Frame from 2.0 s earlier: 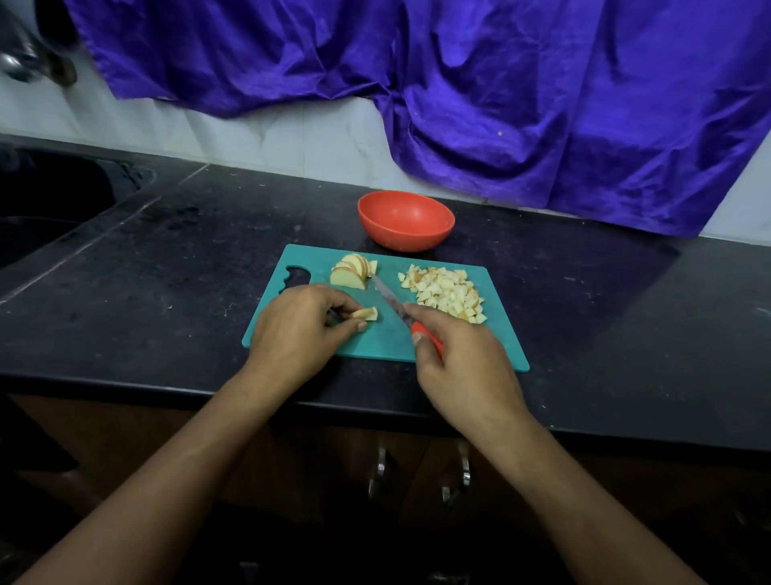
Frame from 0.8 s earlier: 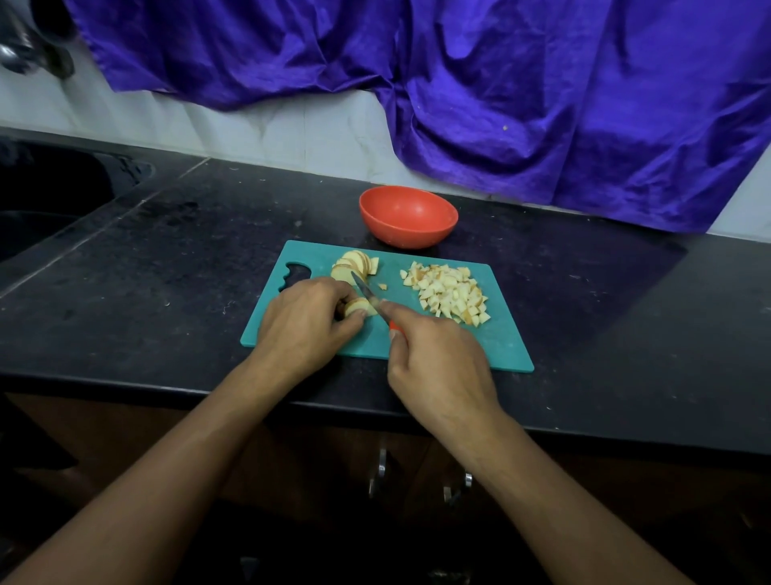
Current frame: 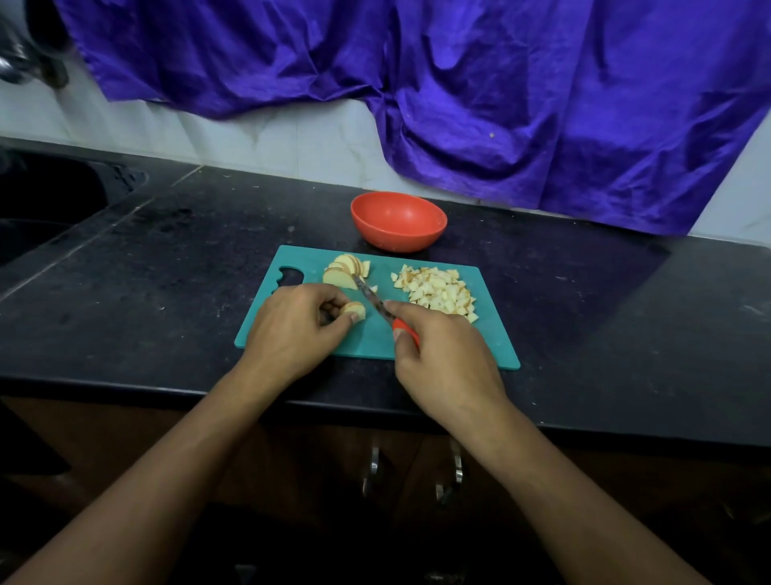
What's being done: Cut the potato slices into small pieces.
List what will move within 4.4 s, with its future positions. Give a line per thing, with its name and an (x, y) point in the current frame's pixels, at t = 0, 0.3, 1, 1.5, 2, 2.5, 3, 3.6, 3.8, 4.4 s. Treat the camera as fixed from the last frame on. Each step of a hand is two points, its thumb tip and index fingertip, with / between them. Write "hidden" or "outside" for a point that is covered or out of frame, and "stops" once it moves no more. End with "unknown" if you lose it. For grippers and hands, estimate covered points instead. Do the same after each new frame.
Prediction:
red-handled knife: (388, 315) (370, 312) (383, 315) (366, 312) (364, 307) (367, 313) (389, 326) (354, 304) (356, 321) (390, 301)
right hand: (399, 321)/(385, 289) (381, 317)/(369, 282) (391, 321)/(378, 287) (378, 331)/(365, 284) (377, 326)/(362, 281) (384, 337)/(368, 292) (398, 336)/(385, 302) (366, 327)/(354, 281) (371, 341)/(357, 297) (395, 308)/(385, 276)

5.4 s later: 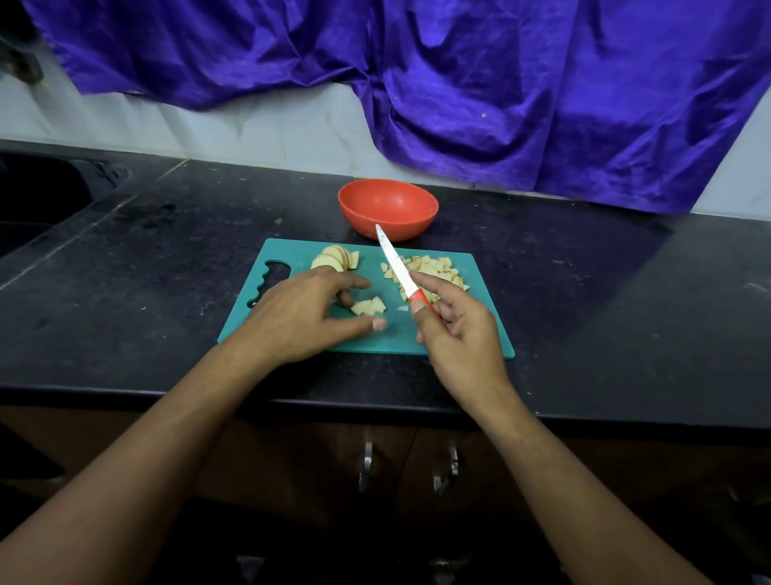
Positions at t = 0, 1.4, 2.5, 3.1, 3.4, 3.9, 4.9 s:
red-handled knife: (412, 289) (396, 301) (384, 288) (368, 286) (371, 286) (378, 285) (370, 310)
left hand: (384, 316)/(374, 281) (365, 325)/(355, 285) (362, 317)/(358, 296) (354, 310)/(357, 294) (361, 306)/(359, 299) (373, 311)/(365, 295) (365, 307)/(357, 299)
right hand: (416, 300)/(412, 269) (404, 306)/(390, 280) (374, 321)/(386, 310) (371, 309)/(371, 307) (370, 318)/(375, 308) (370, 301)/(378, 294) (381, 342)/(374, 286)

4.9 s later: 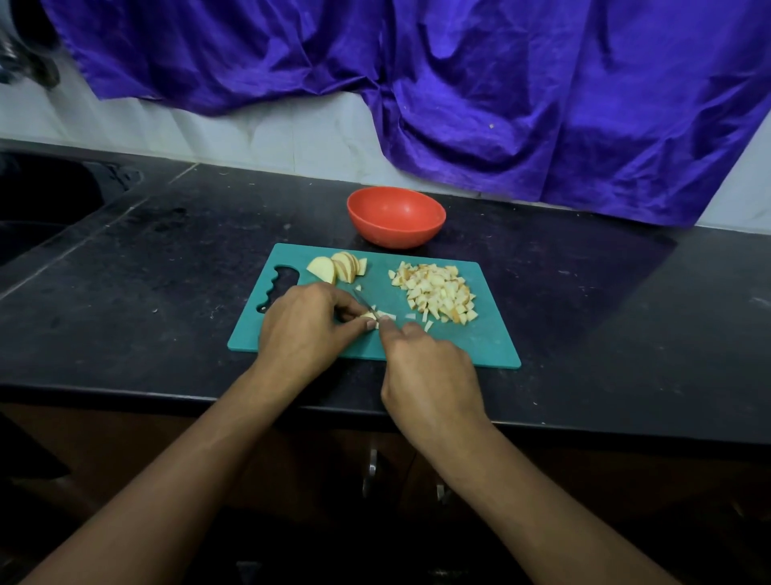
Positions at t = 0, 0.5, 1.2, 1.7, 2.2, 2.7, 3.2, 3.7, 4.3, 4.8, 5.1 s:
red-handled knife: (378, 317) (423, 317) (406, 287) (410, 287) (413, 288) (411, 290) (422, 285) (417, 288) (415, 291) (411, 293) (390, 319)
pale potato slice: (320, 269) (320, 269) (320, 269) (320, 269) (326, 272) (329, 287) (374, 282) (353, 312) (347, 306) (351, 305) (342, 313)
left hand: (373, 315)/(365, 306) (368, 314)/(360, 285) (327, 292)/(331, 277) (372, 295)/(379, 290) (326, 278)/(320, 256) (325, 288)/(320, 281) (366, 285)/(355, 274) (357, 323)/(351, 302) (358, 315)/(348, 291) (358, 309)/(355, 294) (343, 318)/(344, 304)
right hand: (389, 349)/(383, 294) (430, 319)/(421, 295) (416, 294)/(408, 271) (419, 296)/(413, 277) (422, 296)/(415, 276) (420, 297)/(413, 276) (429, 294)/(422, 275) (423, 296)/(418, 276) (421, 297)/(416, 278) (420, 301)/(413, 279) (400, 326)/(391, 298)

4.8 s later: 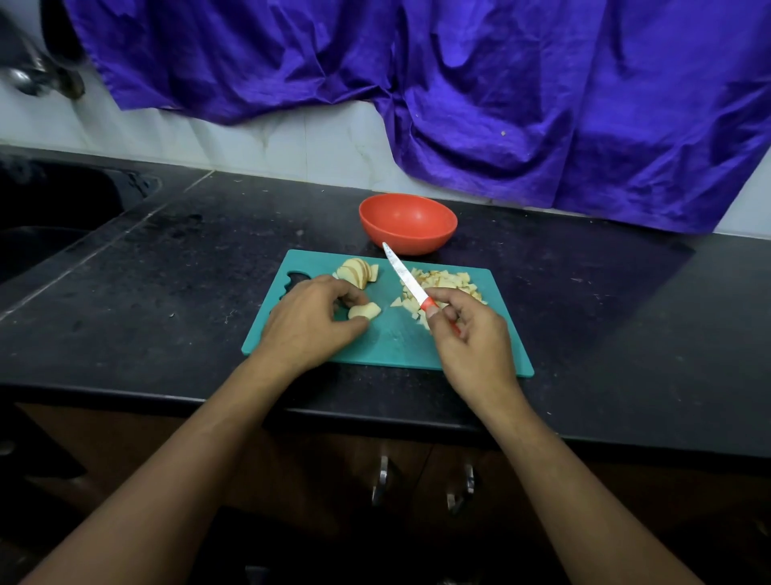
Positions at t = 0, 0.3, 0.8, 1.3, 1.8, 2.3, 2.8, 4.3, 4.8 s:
red-handled knife: (423, 299) (402, 325) (374, 326) (382, 334) (373, 332) (375, 328) (386, 331) (359, 329) (373, 341)
left hand: (369, 315)/(366, 300) (355, 324)/(356, 310) (360, 326)/(355, 316) (358, 324)/(350, 320) (360, 323)/(350, 320) (358, 324)/(350, 322) (358, 325)/(348, 323) (351, 325)/(346, 326) (345, 327)/(341, 328)
right hand: (432, 308)/(425, 286) (412, 333)/(403, 304) (387, 342)/(376, 298) (393, 348)/(381, 310) (383, 349)/(369, 305) (387, 346)/(377, 305) (391, 342)/(383, 303) (374, 353)/(360, 310) (378, 348)/(368, 310)

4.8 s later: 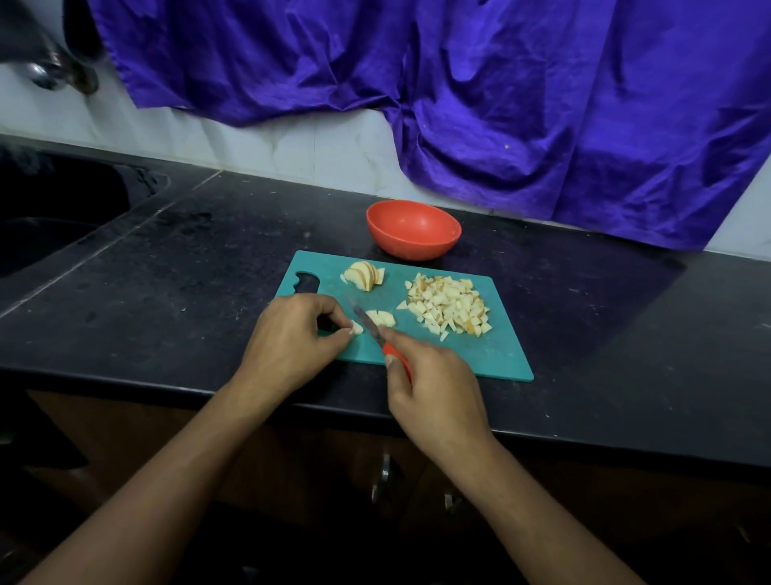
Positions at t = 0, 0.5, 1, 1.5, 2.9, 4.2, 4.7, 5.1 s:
red-handled knife: (382, 341) (364, 333) (419, 317) (424, 316) (413, 325) (368, 324) (385, 330) (363, 325)
pale potato slice: (375, 320) (374, 320) (375, 320) (378, 318) (358, 320) stops
left hand: (354, 327)/(350, 328) (351, 327)/(351, 328) (350, 322)/(360, 311) (375, 340)/(404, 324) (376, 329)/(359, 289) (361, 322)/(354, 300) (362, 323)/(351, 299) (354, 319)/(347, 298)
right hand: (387, 348)/(378, 311) (380, 359)/(362, 317) (428, 330)/(419, 300) (432, 328)/(423, 301) (418, 336)/(412, 306) (373, 353)/(366, 300) (391, 341)/(383, 302) (371, 345)/(361, 301)

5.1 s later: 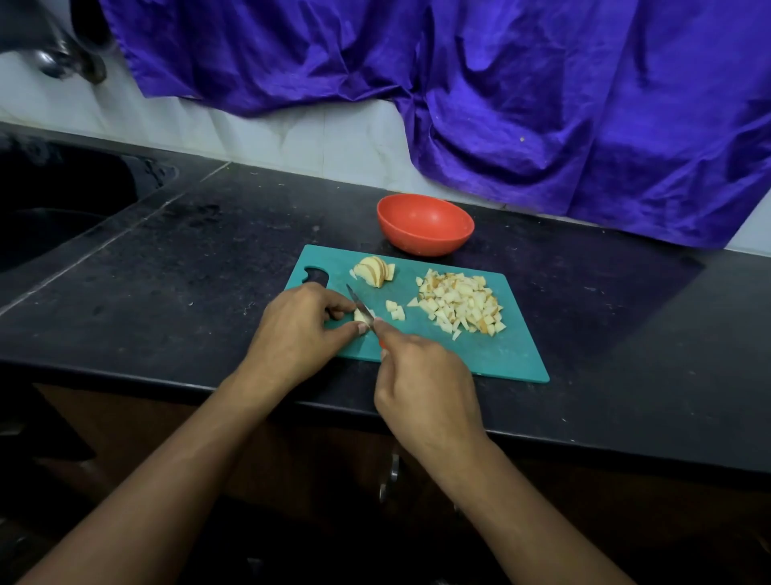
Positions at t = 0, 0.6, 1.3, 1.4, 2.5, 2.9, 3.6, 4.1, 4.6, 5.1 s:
red-handled knife: (373, 323) (394, 333) (420, 330) (436, 327) (432, 309) (430, 313) (413, 318) (416, 319) (409, 321) (389, 324)
pale potato slice: (363, 317) (360, 319) (404, 299) hidden hidden hidden hidden hidden hidden hidden
pale potato slice: (364, 274) (364, 274) (364, 274) (364, 274) (373, 278) (375, 322) stops
left hand: (365, 316)/(357, 294) (364, 318)/(356, 305) (328, 300)/(340, 289) (331, 303)/(342, 291) (367, 282)/(368, 273) (385, 331)/(378, 314) (348, 316)/(365, 316) (361, 319)/(365, 316) stops
right hand: (382, 344)/(372, 299) (401, 341)/(394, 308) (429, 341)/(420, 326) (447, 336)/(437, 319) (439, 324)/(434, 301) (436, 323)/(431, 302) (421, 332)/(415, 309) (425, 332)/(418, 310) (419, 340)/(408, 303) (400, 347)/(389, 306)

